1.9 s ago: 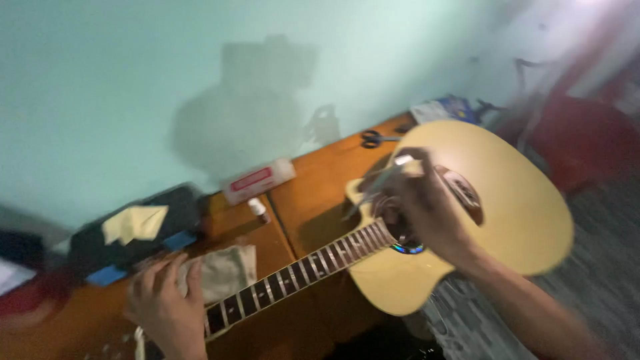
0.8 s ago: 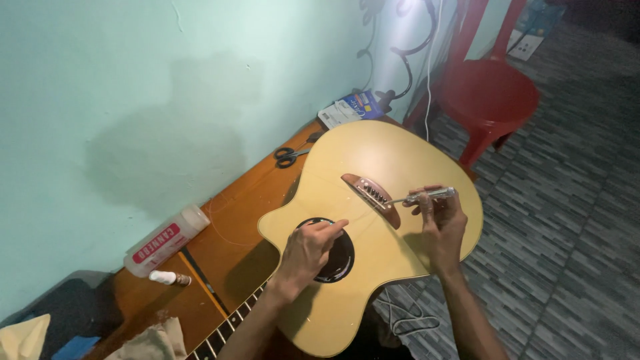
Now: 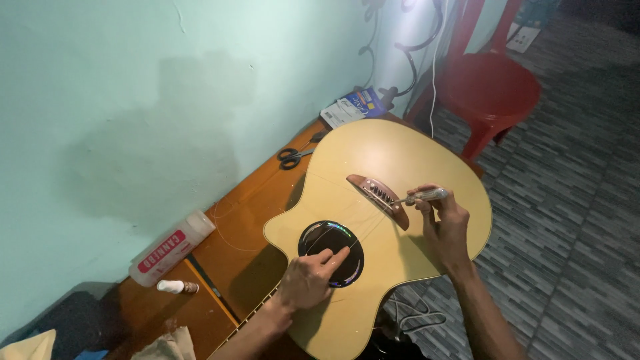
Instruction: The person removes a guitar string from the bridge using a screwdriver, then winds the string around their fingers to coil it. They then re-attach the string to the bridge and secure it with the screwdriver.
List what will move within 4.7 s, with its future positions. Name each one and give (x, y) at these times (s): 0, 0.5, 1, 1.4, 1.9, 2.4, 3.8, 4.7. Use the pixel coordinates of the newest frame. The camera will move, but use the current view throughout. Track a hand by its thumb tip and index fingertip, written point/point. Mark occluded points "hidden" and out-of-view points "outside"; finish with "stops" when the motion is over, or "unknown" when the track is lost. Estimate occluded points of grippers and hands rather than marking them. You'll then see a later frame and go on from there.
clear-handled screwdriver: (421, 197) (406, 200) (403, 201) (387, 204) (408, 204) (409, 205) (395, 208) (377, 224)
thin metal guitar string: (344, 252) (345, 255) (341, 261) (339, 265) (339, 266) stops
left hand: (316, 273)/(343, 246) (320, 264)/(345, 251) (321, 283)/(340, 257) (327, 281)/(338, 263) (327, 280)/(338, 263) (325, 285)/(337, 268) (323, 277)/(333, 272) (331, 279)/(337, 267)
right hand: (418, 199)/(419, 191) (406, 203)/(404, 197) (395, 209)/(398, 198) (387, 215)/(383, 197) (403, 209)/(413, 202) (410, 209)/(425, 194) (394, 214)/(401, 203) (365, 248)/(359, 240)

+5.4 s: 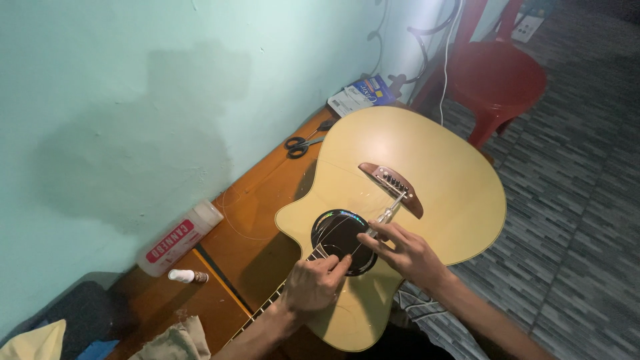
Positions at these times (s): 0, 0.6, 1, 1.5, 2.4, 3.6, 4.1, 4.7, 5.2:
clear-handled screwdriver: (386, 216) (432, 188) (424, 186) (429, 183) (419, 209) (471, 216) (480, 211) (496, 207) (465, 192)
small black bridge pin: (406, 194) (410, 192) (409, 191) (408, 192) (387, 216) (257, 190) stops
left hand: (342, 268)/(348, 255) (331, 270)/(346, 254) (334, 270)/(349, 248) (346, 278)/(351, 244) (377, 236)/(379, 214) (259, 194)/(257, 192) (255, 184)/(252, 176) (383, 193)/(399, 193) (389, 193)/(392, 195)
right hand: (378, 243)/(361, 237) (415, 193)/(412, 187) (409, 188)/(407, 186) (411, 184)/(411, 180) (394, 215)/(388, 206) (446, 214)/(441, 211) (463, 207)/(453, 207) (501, 200)/(491, 199) (456, 196)/(470, 182)

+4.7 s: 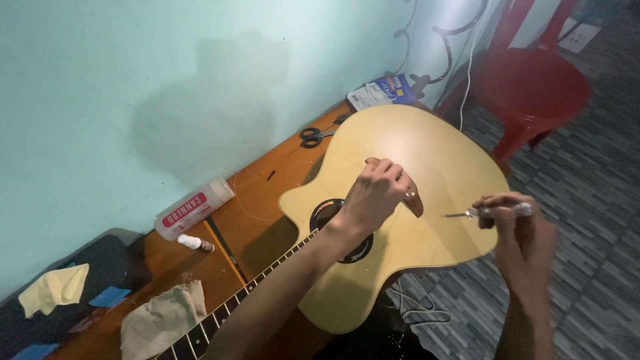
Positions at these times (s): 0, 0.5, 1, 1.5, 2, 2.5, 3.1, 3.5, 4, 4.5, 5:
clear-handled screwdriver: (491, 211) (463, 194) (440, 179) (432, 181) (424, 181) (425, 185) (440, 196) (447, 184) (427, 184) stops
thin metal guitar string: hidden hidden (373, 208) (352, 219) (350, 227) (337, 223) (390, 220) (377, 208) (390, 175) (384, 197) (383, 222)
left hand: (386, 188)/(401, 189) (393, 189)/(396, 191) (369, 207)/(378, 202) (344, 222)/(355, 220) (336, 242)/(353, 232) (331, 225)/(345, 216) (396, 224)/(387, 224) (381, 207)/(385, 218) (390, 172)/(400, 176) (382, 193)/(391, 195) (356, 209)/(376, 205)
right hand: (497, 204)/(488, 202) (456, 197)/(471, 185) (433, 176)/(445, 170) (420, 178)/(433, 172) (405, 179)/(415, 177) (410, 183)/(418, 179) (428, 191)/(438, 191) (436, 181)/(447, 180) (421, 191)/(431, 184) (432, 184)/(438, 157) (418, 205)/(403, 205)

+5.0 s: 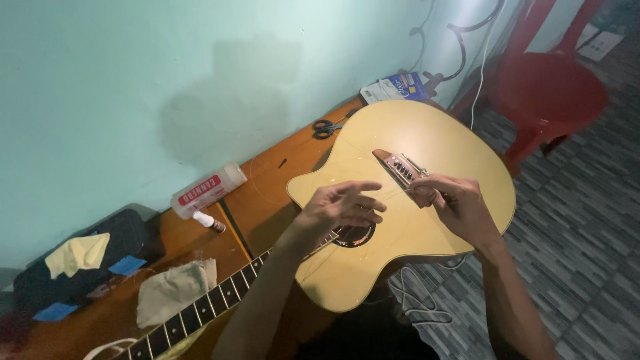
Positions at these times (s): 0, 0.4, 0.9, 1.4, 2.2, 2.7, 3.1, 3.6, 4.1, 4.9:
thin metal guitar string: (385, 195) (365, 224) (344, 275) (319, 305) (298, 308) (241, 341) (283, 313) (269, 305) (267, 296) (275, 313)
left hand: (361, 187)/(380, 186) (325, 233)/(345, 223) (296, 326)/(312, 289) outside outside/(231, 317) (233, 345)/(244, 323) (299, 344)/(277, 297) (257, 314)/(267, 306) (289, 317)/(301, 307) (303, 323)/(314, 336)
right hand: (421, 188)/(407, 187) (418, 194)/(409, 198) (414, 210)/(407, 212) (442, 187)/(434, 188) (355, 282)/(358, 293) (374, 268)/(362, 268) (289, 322)/(287, 328) (289, 286)/(299, 231) (293, 274)/(283, 258) (289, 297)/(273, 295)

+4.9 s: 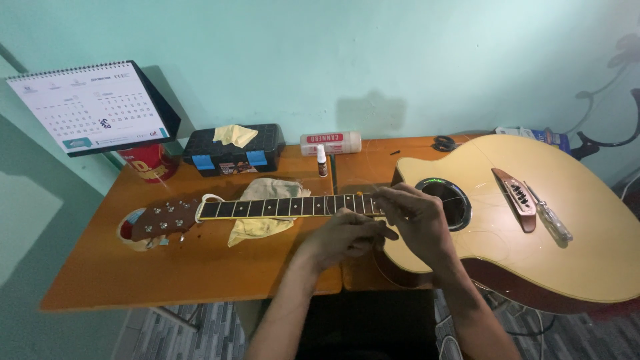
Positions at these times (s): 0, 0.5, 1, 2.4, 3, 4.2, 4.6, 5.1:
thin metal guitar string: (366, 205) (375, 213) (374, 224) (375, 236) (395, 233) (387, 237) (402, 237) (376, 245)
left hand: (384, 224)/(388, 238) (363, 227)/(367, 203) (341, 209)/(363, 210) (369, 221)/(374, 227) (359, 210)/(374, 207) (357, 229)/(364, 221) (358, 240)/(366, 244) (362, 228)/(377, 236)
right hand: (381, 203)/(371, 192) (401, 197)/(393, 189) (395, 204)/(383, 198) (392, 199)/(374, 199) (414, 175)/(394, 181) (411, 193)/(392, 192) (431, 183)/(412, 192) (395, 195)/(378, 213)

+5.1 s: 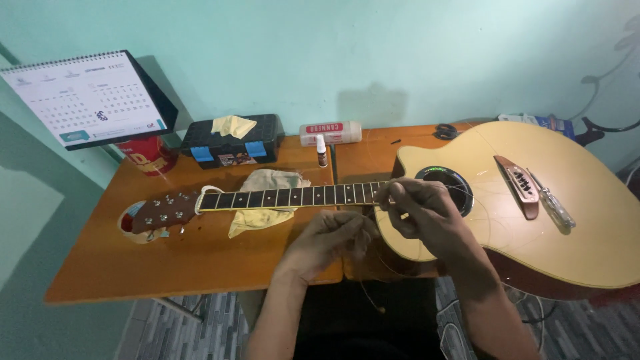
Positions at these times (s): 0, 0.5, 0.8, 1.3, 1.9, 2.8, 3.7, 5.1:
thin metal guitar string: (375, 235) (332, 203) (338, 199) (363, 225) (369, 222) (362, 210) (371, 231) (351, 215)
left hand: (361, 219)/(377, 227) (304, 198)/(311, 190) (317, 193)/(326, 189) (362, 206)/(370, 222) (365, 203)/(371, 212) (338, 196)/(350, 203) (353, 210)/(368, 216) (328, 196)/(344, 198)
right hand: (394, 185)/(378, 203) (484, 166)/(464, 162) (412, 231)/(405, 239) (368, 215)/(354, 211) (376, 203)/(367, 198) (387, 199)/(373, 186) (395, 179)/(379, 177) (378, 263)/(369, 256)

